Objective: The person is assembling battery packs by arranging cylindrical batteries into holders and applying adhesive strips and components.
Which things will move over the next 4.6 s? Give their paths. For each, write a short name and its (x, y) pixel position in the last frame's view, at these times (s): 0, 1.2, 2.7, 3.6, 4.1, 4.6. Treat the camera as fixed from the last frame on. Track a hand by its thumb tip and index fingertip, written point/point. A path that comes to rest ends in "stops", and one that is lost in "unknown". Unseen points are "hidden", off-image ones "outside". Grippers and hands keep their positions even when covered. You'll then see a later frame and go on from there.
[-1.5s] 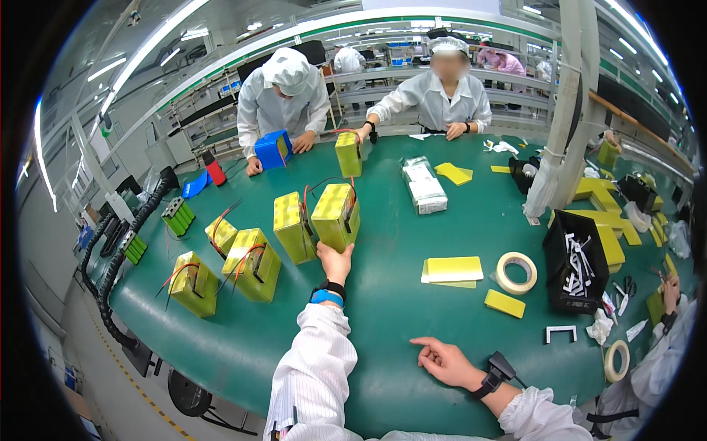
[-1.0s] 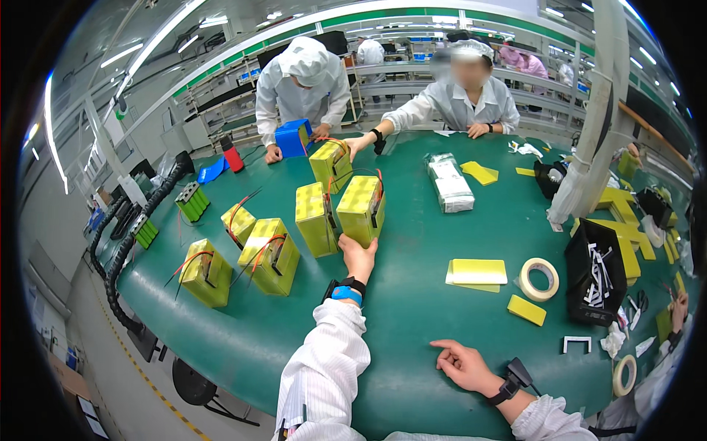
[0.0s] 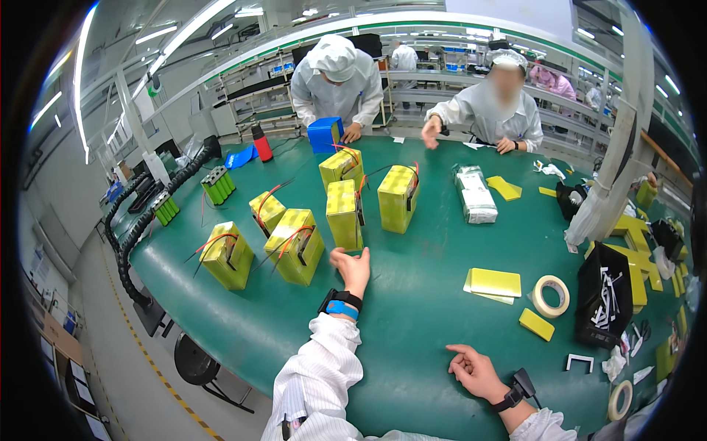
yellow wrapped battery pack with wires: (345, 215) (355, 196) (360, 190) stops
yellow wrapped battery pack with wires: (295, 246) (295, 246) (295, 246) (319, 235) (323, 240) (323, 240)
left hand: (365, 248)/(340, 246) (364, 224)/(337, 213) (312, 279)/(280, 272) (338, 266)/(306, 252) (294, 251)/(273, 242) (293, 226)/(278, 219)
right hand: (454, 367)/(449, 348) (451, 372)/(445, 352) (456, 360)/(450, 344) (460, 360)/(455, 346) (464, 362)/(460, 349) (469, 365)/(467, 356)

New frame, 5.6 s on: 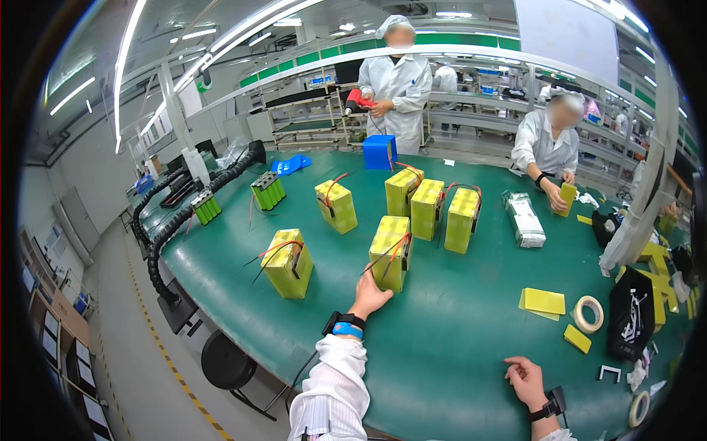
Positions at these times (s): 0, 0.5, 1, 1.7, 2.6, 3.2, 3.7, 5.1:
yellow wrapped battery pack with wires: (390, 254) (390, 250) (367, 243) (367, 233) stops
yellow wrapped battery pack with wires: (287, 263) (287, 263) (287, 263) (287, 263) (288, 260) (308, 238) (311, 231) (317, 233)
left hand: (388, 288)/(370, 261) (402, 279)/(376, 269) (372, 269)/(351, 257) (358, 284)/(326, 267) (300, 283)/(273, 280) (324, 258)/(296, 262) (329, 252)/(296, 253) (493, 351)/(485, 360)
right hand: (512, 369)/(507, 363) (510, 374)/(505, 365) (503, 377)/(499, 365) (499, 376)/(495, 364) (505, 374)/(502, 364) (509, 374)/(505, 365) (508, 368)/(505, 360) (496, 362)/(502, 371)

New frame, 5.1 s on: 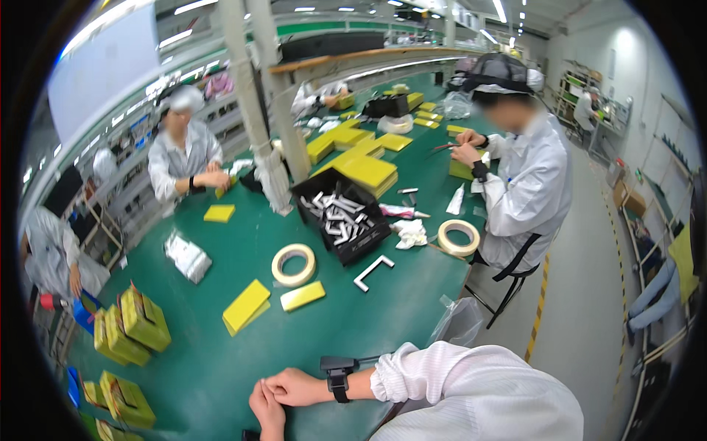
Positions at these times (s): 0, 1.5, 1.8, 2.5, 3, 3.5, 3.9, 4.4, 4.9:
left hand: (264, 381)/(272, 389) (273, 373)/(288, 380) (265, 382)/(276, 387) (299, 375)/(301, 378) (429, 314)/(422, 322) (483, 296)/(474, 305) (523, 254)/(516, 263) (554, 215)/(549, 221) (543, 230)/(541, 238)
right hand: (270, 391)/(284, 388) (284, 386)/(299, 379) (280, 399)/(288, 396) (337, 424)/(336, 419) (574, 351)/(577, 355) (566, 394)/(564, 404) (584, 338)/(583, 345) (604, 282)/(602, 288) (605, 239)/(606, 244)

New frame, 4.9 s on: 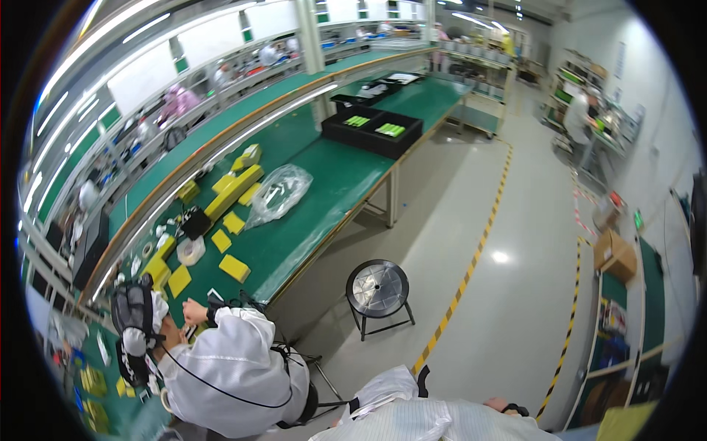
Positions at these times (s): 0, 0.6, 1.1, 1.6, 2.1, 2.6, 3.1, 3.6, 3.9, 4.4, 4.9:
left hand: (341, 388)/(340, 393) (375, 348)/(375, 354) (411, 311)/(408, 314) (383, 315)/(386, 317) (308, 241)/(305, 248) (319, 239)/(315, 231) (320, 231)/(316, 222) (324, 223)/(320, 213) (331, 219)/(326, 209) (337, 215)/(330, 206) (313, 204)/(308, 193)
right hand: (480, 403)/(479, 408) (496, 307)/(494, 311) (492, 236)/(492, 240) (447, 218)/(447, 222) (411, 242)/(414, 243) (376, 288)/(374, 290) (380, 280)/(377, 282) (382, 278)/(379, 279) (389, 241)/(386, 242) (377, 148)/(371, 141) (307, 184)/(295, 178)

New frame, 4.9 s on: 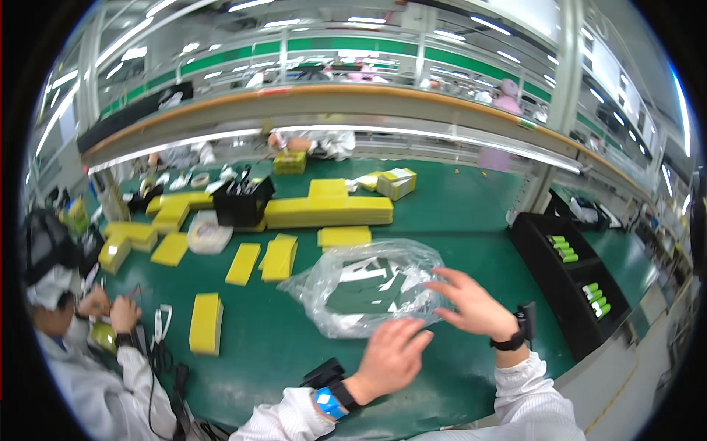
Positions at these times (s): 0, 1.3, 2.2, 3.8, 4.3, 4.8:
green cylindrical cells in holder: (597, 300) (585, 303) (585, 311) (489, 303) (397, 318) (411, 346)
left hand: (417, 354)/(427, 332) (442, 378)/(455, 363) (457, 376)/(462, 360) (496, 337)/(489, 315) (386, 343)/(379, 321) (408, 371)/(398, 338)
right hand: (441, 311)/(430, 284) (595, 280)/(597, 290) (596, 286)/(589, 298) (526, 305)/(518, 294) (465, 355)/(456, 301) (432, 369)/(435, 329)

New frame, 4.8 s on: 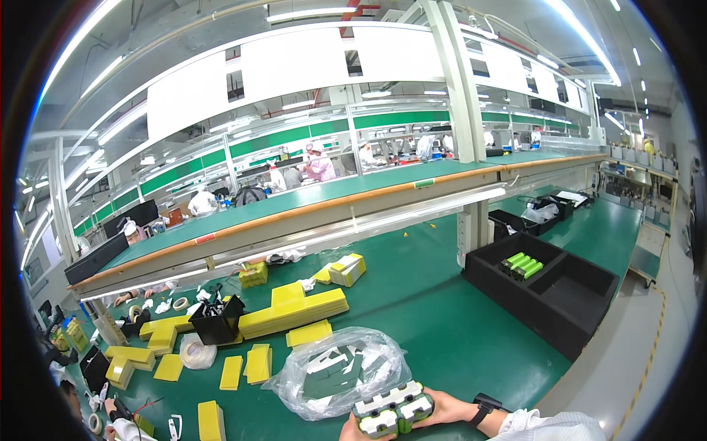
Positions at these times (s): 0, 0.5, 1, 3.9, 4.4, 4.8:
left hand: (393, 433)/(374, 408) (392, 437)/(376, 416) (389, 439)/(378, 422) unknown
right hand: (413, 426)/(406, 392) (413, 432)/(406, 395) (411, 431)/(406, 400) (574, 312)/(558, 225) (593, 291)/(584, 202) unknown

